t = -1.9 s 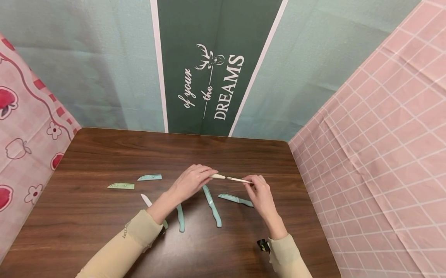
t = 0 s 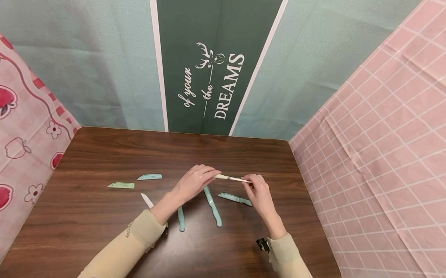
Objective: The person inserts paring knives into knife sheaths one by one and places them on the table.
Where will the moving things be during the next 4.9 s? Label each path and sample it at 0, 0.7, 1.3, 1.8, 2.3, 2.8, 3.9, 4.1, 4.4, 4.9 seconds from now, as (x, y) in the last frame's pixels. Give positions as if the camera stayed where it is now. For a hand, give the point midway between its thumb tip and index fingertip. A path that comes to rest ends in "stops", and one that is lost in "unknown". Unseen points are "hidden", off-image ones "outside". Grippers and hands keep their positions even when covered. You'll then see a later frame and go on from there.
cream paring knife: (227, 178) (228, 179) (228, 180) (229, 180) (234, 181) (237, 184) (243, 188) stops
cream knife sheath: (241, 180) (240, 181) (241, 182) (243, 184) (247, 184) (249, 186) (255, 190) stops
left hand: (222, 177) (222, 179) (217, 178) (217, 177) (223, 179) (227, 180) (233, 185) stops
right hand: (247, 182) (245, 183) (246, 186) (248, 185) (252, 187) (255, 188) (261, 193) stops

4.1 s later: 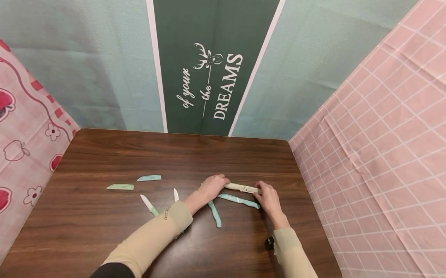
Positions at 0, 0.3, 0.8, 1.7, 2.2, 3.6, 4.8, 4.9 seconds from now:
left hand: (232, 186) (231, 186) (230, 186) (229, 184) (225, 184) (158, 175) (150, 177) (149, 177)
right hand: (260, 193) (259, 193) (259, 193) (258, 193) (257, 192) (207, 186) (158, 180) (157, 179)

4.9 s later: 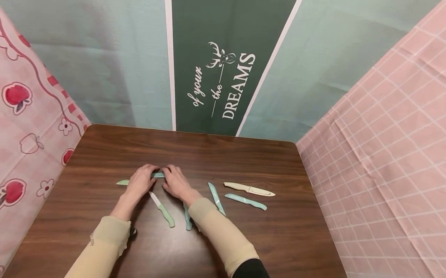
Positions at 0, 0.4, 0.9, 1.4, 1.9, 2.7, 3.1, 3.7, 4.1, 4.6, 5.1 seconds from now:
light blue knife sheath: (156, 175) (156, 175) (159, 177) (163, 179) (167, 181) (170, 182) (170, 182) (166, 180) stops
light blue paring knife: (186, 211) (186, 211) (186, 211) (186, 211) (186, 211) (186, 211) (186, 211) (186, 211) (186, 211) (186, 211) (202, 210)
left hand: (158, 174) (158, 175) (159, 178) (163, 180) (167, 181) (169, 183) (168, 183) (165, 182) stops
right hand: (165, 177) (164, 177) (168, 178) (173, 181) (175, 182) (179, 183) (180, 182) (185, 185) (192, 200) (193, 211) (194, 211)

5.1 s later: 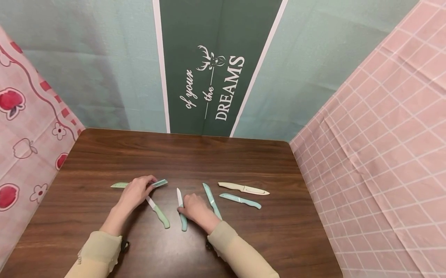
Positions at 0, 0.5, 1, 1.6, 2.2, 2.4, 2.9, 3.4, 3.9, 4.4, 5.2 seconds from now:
light blue knife sheath: (157, 184) (158, 182) (157, 182) (161, 178) (165, 173) (167, 170) (171, 169) (172, 170) (172, 171) (173, 172) (177, 172)
light blue paring knife: (182, 209) (184, 207) (192, 194) (201, 177) (207, 171) (207, 170) (204, 174) stops
left hand: (156, 186) (157, 186) (156, 183) (161, 180) (165, 173) (167, 170) (171, 168) (173, 170) (174, 170) (174, 170) (179, 172)
right hand: (185, 212) (189, 211) (196, 198) (203, 180) (210, 172) (212, 172) (208, 176) (207, 177) stops

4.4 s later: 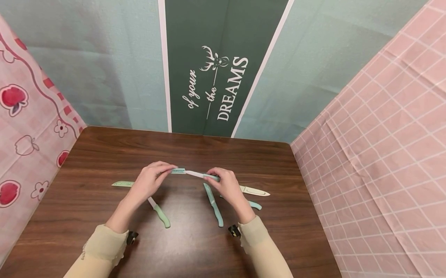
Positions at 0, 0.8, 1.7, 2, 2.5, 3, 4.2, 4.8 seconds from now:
light blue knife sheath: (175, 171) (179, 172) (179, 172) (181, 172) (184, 173) stops
left hand: (176, 170) (181, 171) (180, 171) (183, 171) (186, 172) (187, 172) (192, 173) (189, 177)

